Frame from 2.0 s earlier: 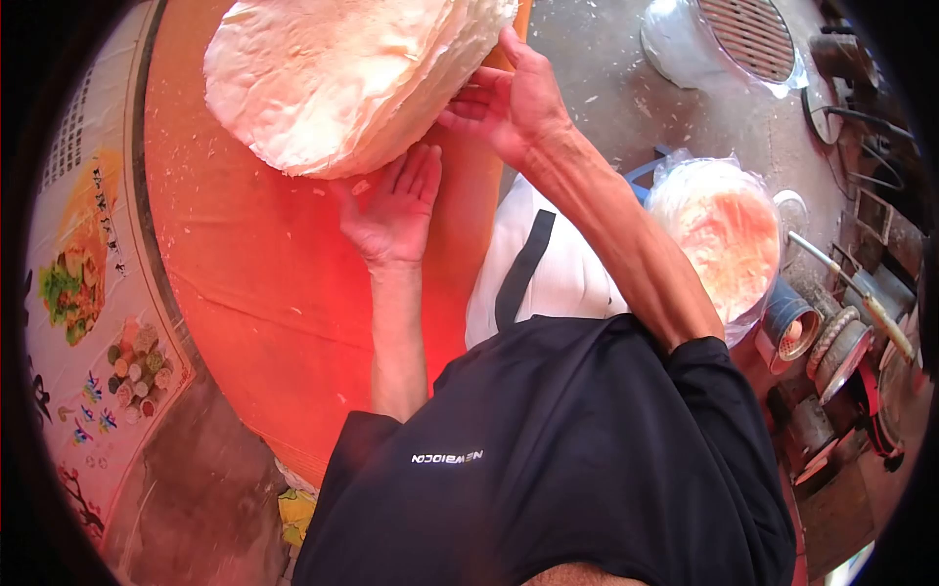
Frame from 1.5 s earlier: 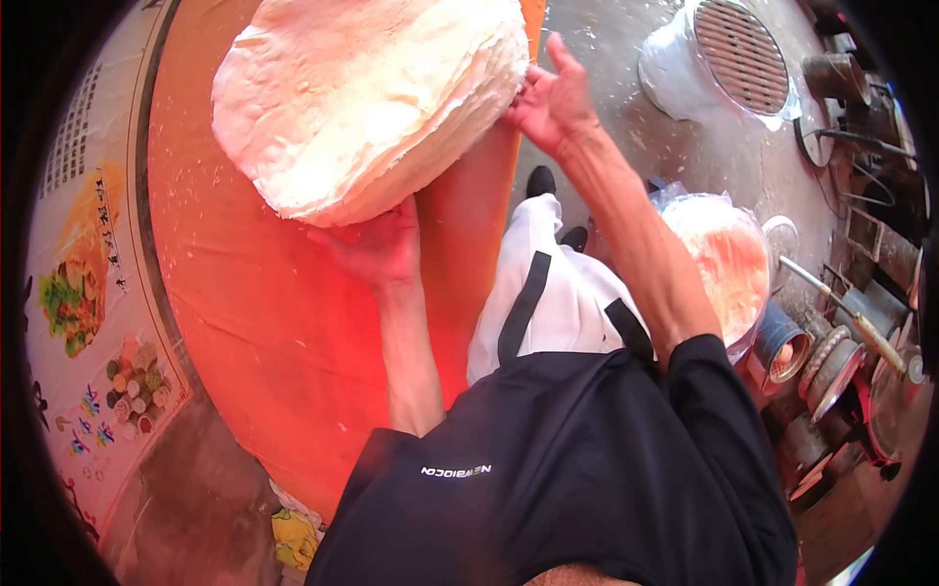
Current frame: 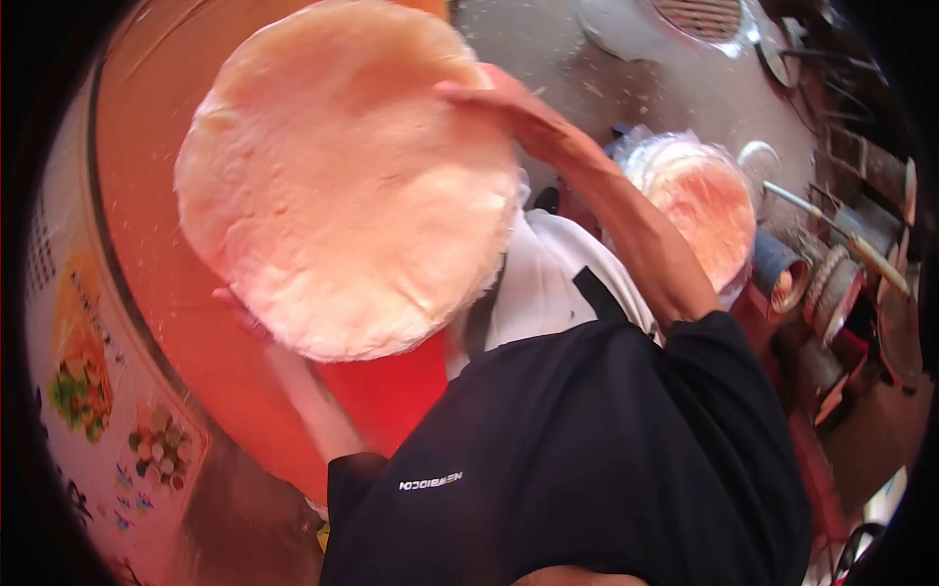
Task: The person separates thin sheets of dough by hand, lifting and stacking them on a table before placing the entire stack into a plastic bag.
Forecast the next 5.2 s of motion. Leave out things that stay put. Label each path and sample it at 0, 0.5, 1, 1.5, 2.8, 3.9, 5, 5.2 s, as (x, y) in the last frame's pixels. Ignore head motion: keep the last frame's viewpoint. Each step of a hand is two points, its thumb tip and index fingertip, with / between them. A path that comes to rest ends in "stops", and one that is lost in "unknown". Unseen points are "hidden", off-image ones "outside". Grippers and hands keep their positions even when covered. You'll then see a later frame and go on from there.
stack of round dough sheets: (349, 182) (346, 176) (566, 180) (721, 272) (711, 245) (705, 247) (717, 245) (717, 245)
clear plastic bag: (693, 212) (693, 212) (693, 212) (693, 212) (693, 212) (693, 212) (691, 274) (712, 286)
left hand: (219, 291)/(248, 253) (219, 276)/(254, 261) (336, 189)/(364, 177) (702, 196)/(698, 188) (724, 184)/(712, 185) (686, 161)/(687, 169) (658, 262)/(659, 258) (691, 261)/(693, 258)
right hand: (439, 95)/(431, 87) (447, 113)/(444, 94) (690, 227)/(680, 184) (763, 307)/(756, 290) (721, 288)/(714, 273) (723, 313)/(715, 296) (694, 338)/(695, 344) (721, 341)/(724, 346)

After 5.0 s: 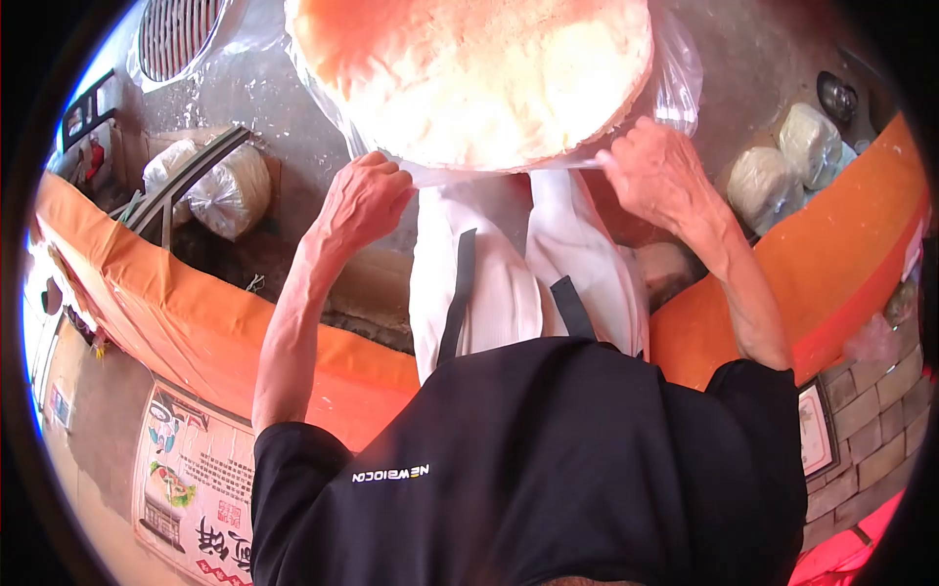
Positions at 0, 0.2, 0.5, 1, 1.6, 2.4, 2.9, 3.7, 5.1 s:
clear plastic bag: (496, 95) (501, 90) (500, 65) (489, 48) (496, 48) (486, 45) (482, 41) (467, 43) (482, 36)
left hand: (405, 193)/(397, 190) (379, 174)/(367, 179) (293, 64)/(280, 64) (287, 14)/(295, 14) outside outside outside (241, 27)/(247, 17) outside
right hand: (613, 159)/(632, 163) (620, 144)/(647, 137) (696, 0)/(713, 4) outside outside outside outside outside (534, 47)/outside

